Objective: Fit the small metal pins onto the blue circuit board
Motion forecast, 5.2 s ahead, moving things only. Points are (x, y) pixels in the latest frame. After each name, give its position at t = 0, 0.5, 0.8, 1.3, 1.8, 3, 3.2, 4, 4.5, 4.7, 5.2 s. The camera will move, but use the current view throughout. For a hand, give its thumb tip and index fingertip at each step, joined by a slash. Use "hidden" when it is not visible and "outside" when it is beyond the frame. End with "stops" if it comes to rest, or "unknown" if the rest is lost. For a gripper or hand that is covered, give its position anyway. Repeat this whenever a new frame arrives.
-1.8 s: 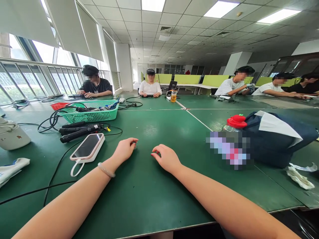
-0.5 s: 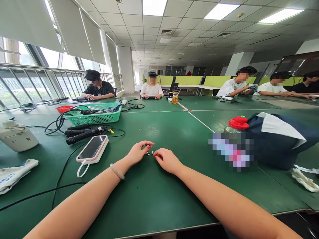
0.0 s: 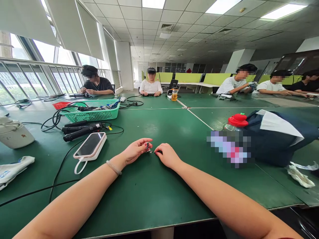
small blue circuit board: (148, 145) (149, 144) (153, 146) (153, 148) (148, 144) (147, 145) (149, 147) (146, 146) (149, 148) stops
left hand: (150, 144)/(152, 141) (152, 144)/(153, 142) (154, 149)/(156, 143) (153, 151)/(158, 144) (151, 148)/(152, 141) (149, 149)/(149, 145) (151, 151)/(150, 147) (148, 148)/(145, 145) (151, 150)/(149, 148) (150, 151)/(147, 147) (152, 155)/(147, 150)
right hand: (157, 153)/(155, 154) (157, 145)/(155, 145) (156, 145)/(156, 147) (156, 148)/(155, 150) (155, 151)/(153, 150) (154, 148)/(154, 151) (154, 148)/(153, 150) (151, 152)/(149, 150) (154, 153)/(154, 155) (154, 152)/(154, 155) (154, 148)/(154, 150)

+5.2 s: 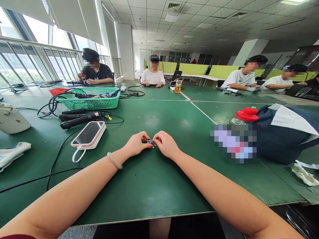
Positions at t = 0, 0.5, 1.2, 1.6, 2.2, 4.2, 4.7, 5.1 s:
small blue circuit board: (150, 141) (150, 142) (149, 140) (145, 138) (150, 138) (147, 136) (148, 136) (144, 134)
left hand: (152, 146)/(148, 141) (154, 148)/(149, 142) (152, 144)/(148, 140) (149, 140)/(144, 138) (153, 142)/(147, 139) (149, 136)/(146, 135) (149, 136)/(146, 135) (148, 134)/(142, 134)
right hand: (155, 139)/(155, 142) (153, 141)/(152, 143) (155, 140)/(150, 140) (151, 146)/(149, 144) (153, 140)/(152, 140) unknown

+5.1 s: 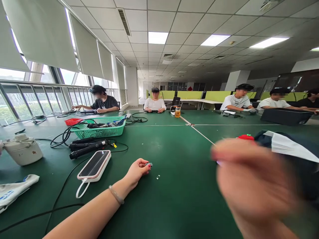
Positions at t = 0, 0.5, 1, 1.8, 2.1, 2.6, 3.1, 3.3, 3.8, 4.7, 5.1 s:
small blue circuit board: (149, 165) (150, 167) (154, 170) (154, 170) (153, 169) (154, 170) (155, 171) (154, 172) (154, 169) (153, 170) hidden
left hand: (153, 165)/(147, 165) (155, 166)/(151, 165) (158, 173)/(153, 169) (156, 172)/(153, 169) (157, 171)/(152, 169) (157, 173)/(153, 169) (158, 176)/(152, 171) (158, 176)/(153, 172) (157, 172)/(153, 169) (156, 172)/(159, 168) (131, 160)/(135, 158)

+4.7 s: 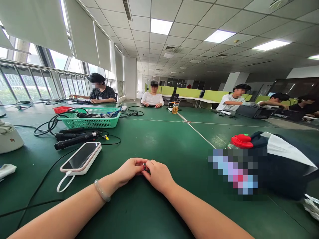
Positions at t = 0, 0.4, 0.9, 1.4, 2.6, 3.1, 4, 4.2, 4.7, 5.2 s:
left hand: (148, 168)/(151, 163) (123, 154)/(127, 152) (114, 154)/(117, 153) (116, 152)/(117, 148) (147, 168)/(148, 173) (147, 169)/(150, 171) (142, 163)/(148, 161) (141, 162)/(147, 160) (144, 168)/(150, 159) (148, 169)/(151, 159)
right hand: (144, 171)/(147, 170) (153, 164)/(153, 168) (154, 165)/(153, 169) (154, 165)/(153, 169) (155, 166)/(150, 168) (152, 170)/(150, 171) (152, 169)/(148, 171) (153, 167)/(147, 168) (151, 166)/(149, 167) (149, 165)/(149, 168)

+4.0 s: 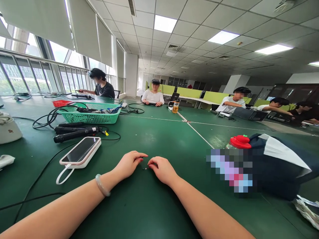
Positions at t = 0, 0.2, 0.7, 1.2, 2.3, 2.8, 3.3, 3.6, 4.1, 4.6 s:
left hand: (141, 159)/(147, 158) (141, 159)/(147, 157) (144, 165)/(149, 156) (147, 166)/(151, 156) (147, 167)/(150, 151) stops

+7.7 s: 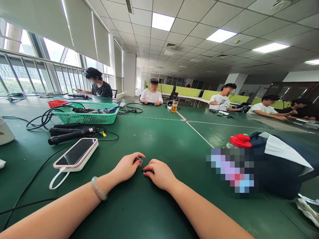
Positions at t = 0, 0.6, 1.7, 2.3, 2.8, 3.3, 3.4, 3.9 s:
right hand: (146, 173)/(143, 171) (146, 173)/(144, 173) (146, 172)/(146, 173) stops

